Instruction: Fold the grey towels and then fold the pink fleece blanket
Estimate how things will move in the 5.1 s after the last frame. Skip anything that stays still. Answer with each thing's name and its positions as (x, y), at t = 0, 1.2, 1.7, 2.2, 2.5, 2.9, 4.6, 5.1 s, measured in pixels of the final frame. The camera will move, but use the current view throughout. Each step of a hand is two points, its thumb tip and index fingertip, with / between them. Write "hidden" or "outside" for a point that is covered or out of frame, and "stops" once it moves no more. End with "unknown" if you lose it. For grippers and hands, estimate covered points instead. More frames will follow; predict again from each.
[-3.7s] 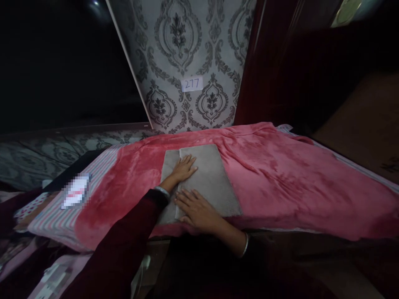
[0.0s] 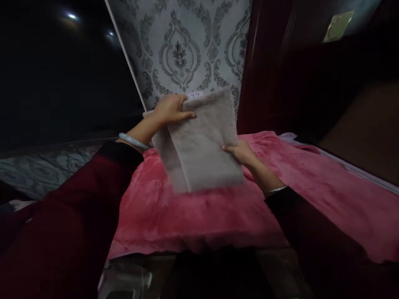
folded grey towel: (201, 141) (205, 201) (210, 199) (208, 177) (206, 189) (205, 187) (210, 194) (208, 185)
left hand: (193, 112)/(182, 109) (161, 217)/(155, 212) (171, 211)/(170, 203) (178, 207)/(170, 196) (184, 211)/(184, 210) (178, 198)/(180, 195) unknown
right hand: (220, 148)/(222, 146) (230, 174)/(230, 168) (225, 174)/(229, 176) (220, 142)/(217, 139) (215, 181)/(213, 169) (232, 203)/(233, 192) (231, 164)/(232, 155) (229, 170)/(231, 159)

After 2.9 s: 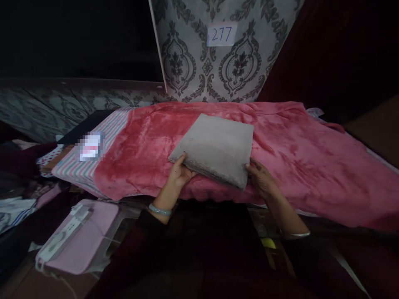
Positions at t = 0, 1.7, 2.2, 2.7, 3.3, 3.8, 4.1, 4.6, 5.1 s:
folded grey towel: (216, 148) (215, 158) (214, 149) (218, 143) stops
right hand: (243, 165)/(243, 156) (247, 129)/(248, 120) (242, 135)/(246, 125) (256, 166)/(257, 156) (252, 174)/(258, 158) (252, 168)/(243, 164) (249, 174)/(241, 169) (240, 172)/(235, 172) (242, 173)/(235, 175)

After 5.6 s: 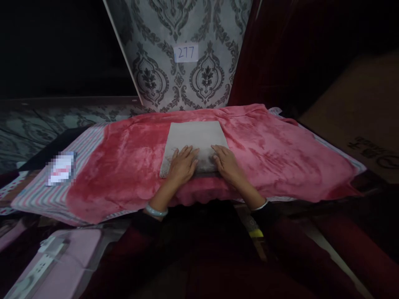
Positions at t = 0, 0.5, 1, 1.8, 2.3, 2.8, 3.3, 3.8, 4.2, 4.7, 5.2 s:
left hand: (195, 161)/(198, 150) (201, 169)/(199, 155) (181, 173)/(175, 161) (205, 185)/(205, 171) (189, 186)/(187, 172) (191, 189)/(188, 174) (191, 186)/(189, 167) (191, 189)/(189, 168) (187, 182)/(188, 166) (206, 188)/(206, 171) (204, 183)/(208, 167)
right hand: (214, 157)/(210, 149) (211, 167)/(207, 156) (211, 167)/(208, 157) (206, 156)/(200, 148) (174, 169)/(165, 166) (169, 150)/(164, 144) (171, 152)/(166, 144) (168, 134)/(166, 130) (177, 151)/(170, 143) (194, 142)/(188, 136) (198, 135)/(194, 129)

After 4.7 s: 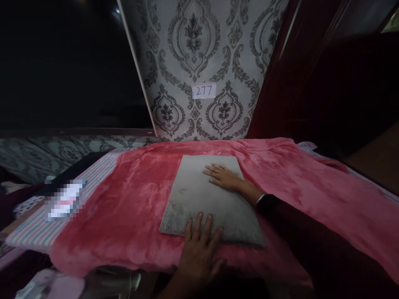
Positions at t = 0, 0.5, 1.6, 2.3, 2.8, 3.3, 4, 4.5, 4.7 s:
left hand: (220, 256)/(221, 230) (218, 250)/(224, 227) (257, 268)/(257, 236) (182, 249)/(183, 230) (177, 247)/(181, 232) (187, 241)/(191, 227) (186, 237)/(190, 225) (189, 235)/(192, 222) (185, 232)/(189, 221)
right hand: (208, 181)/(202, 172) (213, 174)/(209, 164) (227, 166)/(224, 159) (177, 227)/(167, 216) (179, 183)/(176, 174) (180, 180)/(177, 171) (183, 177)/(181, 166) (238, 226)/(230, 206) (246, 236)/(242, 211)

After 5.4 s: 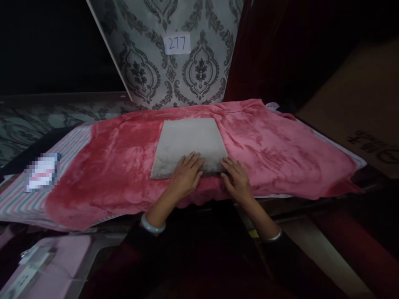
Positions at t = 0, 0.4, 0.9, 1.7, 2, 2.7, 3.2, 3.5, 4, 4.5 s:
left hand: (199, 171)/(203, 160) (211, 176)/(211, 163) (216, 160)/(223, 153) (213, 132)/(214, 126) (204, 157)/(212, 151) (191, 128)/(190, 123) (180, 163)/(184, 152) (165, 164)/(168, 155) (160, 164)/(156, 155) (157, 165)/(156, 156)
right hand: (221, 174)/(217, 163) (216, 175)/(211, 168) (219, 174)/(212, 167) (221, 173)/(214, 166) (197, 174)/(190, 165) (197, 178)/(188, 167) (197, 179)/(191, 170) (214, 177)/(209, 167) (225, 163)/(225, 155) (226, 165)/(221, 161)

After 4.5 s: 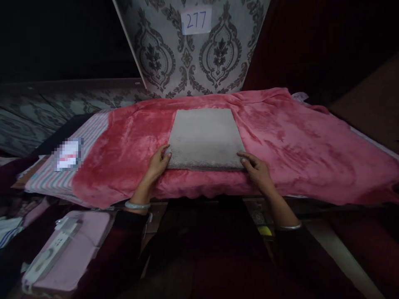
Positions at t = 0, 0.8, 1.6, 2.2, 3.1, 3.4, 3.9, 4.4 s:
left hand: (170, 154)/(169, 145) (168, 153)/(168, 145) (226, 168)/(228, 167) (225, 166)/(228, 166) (192, 170)/(194, 154) (181, 171)/(183, 161) (174, 176)/(177, 167) (173, 175)/(177, 168)
right hand: (242, 159)/(237, 155) (243, 161)/(238, 154) (240, 162)/(235, 157) (241, 163)/(235, 157) (218, 177)/(213, 161) (221, 171)/(215, 160) (176, 173)/(166, 165) (170, 166)/(162, 158)

